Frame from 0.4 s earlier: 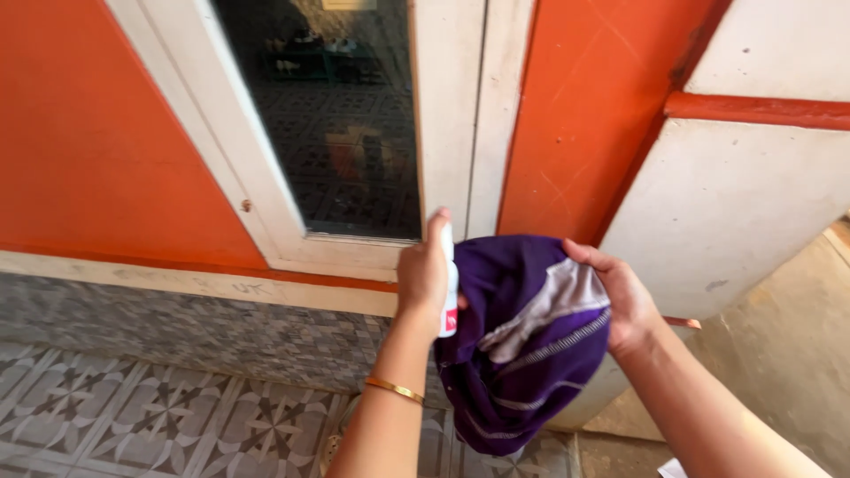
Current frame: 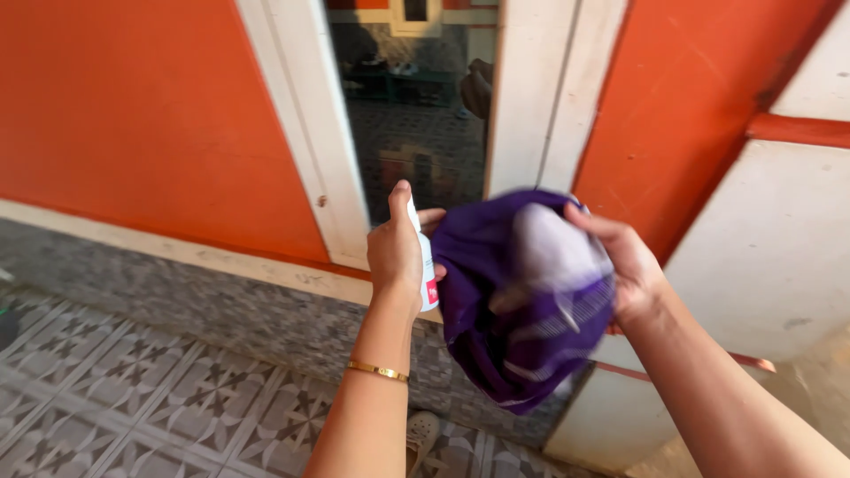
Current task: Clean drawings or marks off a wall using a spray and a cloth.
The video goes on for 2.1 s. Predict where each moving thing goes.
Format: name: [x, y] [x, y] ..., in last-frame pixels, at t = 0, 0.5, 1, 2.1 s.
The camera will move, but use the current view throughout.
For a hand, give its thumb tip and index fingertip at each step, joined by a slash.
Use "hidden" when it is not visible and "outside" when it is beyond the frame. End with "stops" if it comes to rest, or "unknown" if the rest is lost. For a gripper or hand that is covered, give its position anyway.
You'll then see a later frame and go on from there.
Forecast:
small white spray bottle with red label: [425, 263] [353, 248] [283, 208] [315, 171]
purple cloth with white stitching: [522, 295] [418, 280] [341, 263] [365, 199]
left hand: [401, 180]/[442, 215] [317, 172]/[354, 205] [231, 144]/[289, 174] [298, 103]/[340, 126]
right hand: [570, 208]/[541, 219] [443, 154]/[405, 181] [372, 206]/[360, 214] [399, 92]/[369, 112]

